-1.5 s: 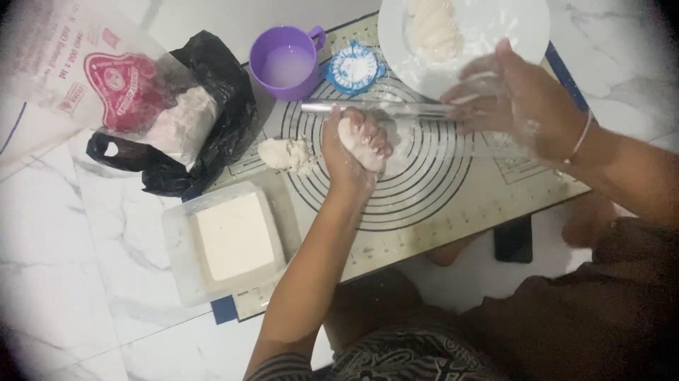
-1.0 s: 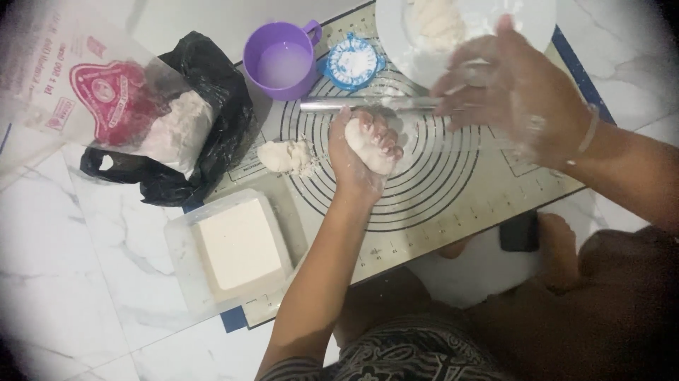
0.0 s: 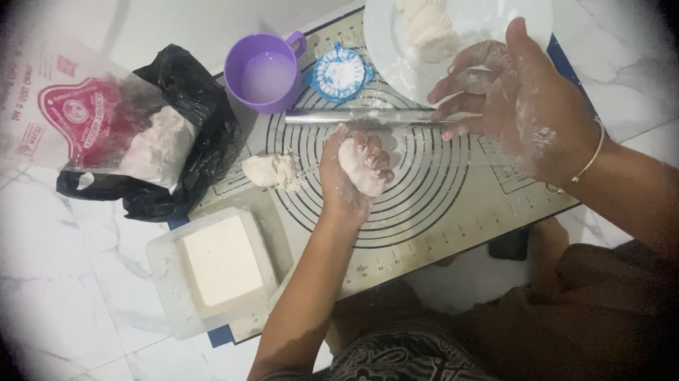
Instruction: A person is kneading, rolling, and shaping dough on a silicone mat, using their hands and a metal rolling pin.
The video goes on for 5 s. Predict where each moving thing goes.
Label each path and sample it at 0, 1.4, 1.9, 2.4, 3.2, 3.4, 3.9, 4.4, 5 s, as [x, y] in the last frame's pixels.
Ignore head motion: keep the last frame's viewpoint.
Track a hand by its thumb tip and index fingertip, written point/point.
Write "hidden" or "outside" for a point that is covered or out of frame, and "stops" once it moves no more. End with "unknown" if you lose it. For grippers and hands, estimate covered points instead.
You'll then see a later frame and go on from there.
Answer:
left hand: [345, 126]/[357, 151] [341, 130]/[353, 148] [343, 129]/[354, 148] [345, 129]/[359, 147] [339, 125]/[348, 144] [331, 120]/[346, 147] [329, 131]/[349, 161] [346, 138]/[364, 173] [347, 134]/[364, 167]
right hand: [519, 22]/[455, 74] outside/[479, 55] outside/[454, 73] outside/[521, 58] [499, 33]/[432, 71] [395, 103]/[371, 116] [388, 139]/[362, 141] [403, 137]/[366, 141] [403, 132]/[365, 137]

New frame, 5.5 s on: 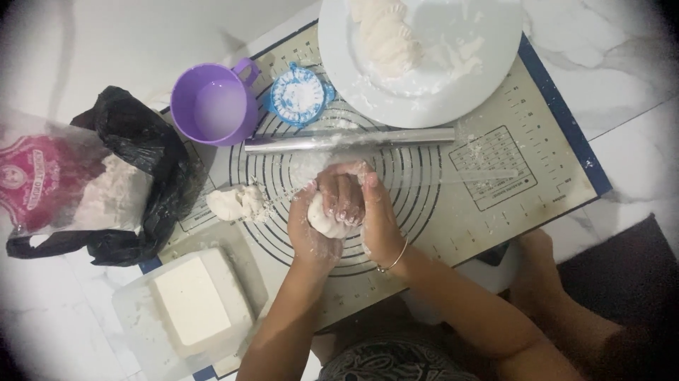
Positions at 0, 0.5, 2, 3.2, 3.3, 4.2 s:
smooth white dough ball: [329, 215] [325, 215] [318, 216] [349, 191] [349, 190] [330, 193]
left hand: [313, 177]/[330, 212] [307, 178]/[327, 213] [290, 175]/[318, 218] [275, 238]/[273, 167] [259, 229]/[277, 164] [306, 188]/[295, 170]
right hand: [368, 181]/[332, 179] [360, 180]/[323, 179] [352, 180]/[314, 180] [337, 165]/[327, 192] [327, 172]/[326, 183] [308, 176]/[313, 217]

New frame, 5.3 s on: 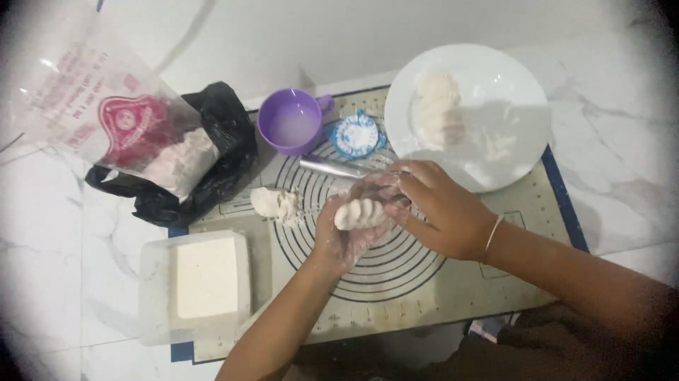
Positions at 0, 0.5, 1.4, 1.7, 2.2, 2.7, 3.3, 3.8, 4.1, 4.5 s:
smooth white dough ball: [360, 215] [351, 223] [341, 218] [348, 190] [347, 202] [348, 212] [345, 223] [340, 219] [340, 186] [331, 208]
left hand: [348, 184]/[368, 178] [348, 189]/[358, 211] [330, 184]/[345, 212] [329, 170]/[358, 173] [346, 185]/[361, 172] [360, 193]/[368, 176] [334, 180]/[349, 215] [323, 175]/[340, 206] [326, 164]/[338, 153] [301, 164]/[337, 171]
right hand: [394, 213]/[391, 193] [393, 202]/[385, 198] [394, 205]/[381, 209] [401, 182]/[398, 195] [405, 170]/[403, 190] [399, 186]/[395, 201] [392, 194]/[398, 210] [391, 195]/[393, 205] stops

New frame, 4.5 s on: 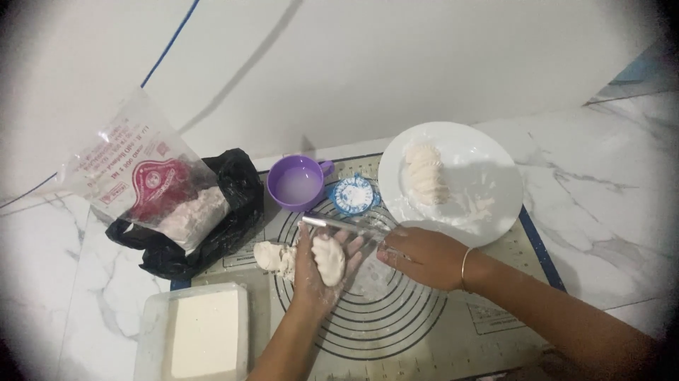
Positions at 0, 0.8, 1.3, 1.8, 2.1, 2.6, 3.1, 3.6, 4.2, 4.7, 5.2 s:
smooth white dough ball: [328, 259] [331, 272] [327, 262] [377, 243] [378, 260] [384, 268] [392, 249] [390, 234] [339, 271] [339, 277] [330, 262]
left hand: [302, 218]/[334, 225] [321, 234]/[330, 262] [301, 237]/[330, 238] [319, 268]/[346, 222] [314, 249]/[334, 222] [309, 252]/[328, 227] [308, 238]/[329, 226] [347, 234]/[367, 224] [312, 231]/[333, 255] [321, 235]/[339, 269] [304, 227]/[327, 244]
right hand: [381, 249]/[382, 256] [375, 258]/[380, 261] [371, 246]/[359, 222] [352, 250]/[363, 225] [355, 261]/[355, 244] [361, 245]/[361, 257] [374, 217]/[378, 246] [384, 198]/[375, 217] [429, 300]/[419, 281] [488, 291]/[471, 275] [411, 264]/[407, 244]

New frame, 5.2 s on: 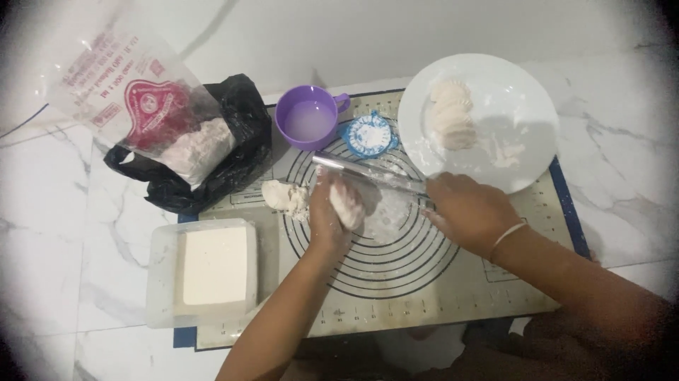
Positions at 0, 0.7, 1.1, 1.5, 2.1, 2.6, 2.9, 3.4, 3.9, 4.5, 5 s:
smooth white dough ball: [346, 205] [347, 208] [346, 213] [345, 212] [342, 209] [358, 202] [352, 211] [342, 217] [353, 205] [363, 211] [365, 218]
left hand: [320, 167]/[344, 187] [315, 163]/[351, 188] [318, 165]/[350, 192] [319, 169]/[350, 198] [318, 163]/[346, 191] [353, 168]/[370, 166] [331, 164]/[361, 183] [326, 179]/[347, 202] [324, 165]/[363, 182] [358, 167]/[375, 190] [371, 180]/[371, 201]
right hand: [432, 212]/[428, 191] [406, 211]/[402, 183] [406, 213]/[402, 183] [406, 213]/[402, 181] [406, 214]/[400, 183] [405, 212]/[399, 182] [405, 211]/[399, 182] [406, 214]/[401, 184] [406, 213]/[400, 182] [407, 213]/[401, 182] [413, 206]/[404, 184]

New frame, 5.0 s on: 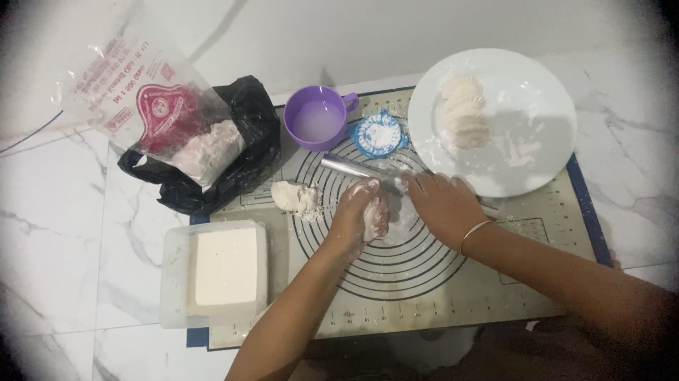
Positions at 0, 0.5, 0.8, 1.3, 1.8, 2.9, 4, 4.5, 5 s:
smooth white dough ball: [372, 217] [404, 226] [408, 237] [400, 255] stops
metal rolling pin: [408, 184] [430, 181] [436, 197] [401, 238] [403, 242] [403, 233] [405, 251] [404, 232] [409, 262]
left hand: [378, 178]/[378, 200] [415, 240]/[417, 213] [410, 269]/[418, 214] [382, 223]/[369, 186] [401, 245]/[382, 202] [411, 236]/[373, 170] [424, 288]/[393, 200] [416, 245]/[377, 172] [425, 318]/[395, 220]
right hand: [421, 204]/[412, 181] [460, 210]/[458, 180] [477, 229]/[473, 203] [404, 246]/[403, 224] [409, 248]/[412, 216] [408, 208]/[421, 168] [417, 237]/[424, 189] [410, 211]/[413, 166] [423, 257]/[424, 208]

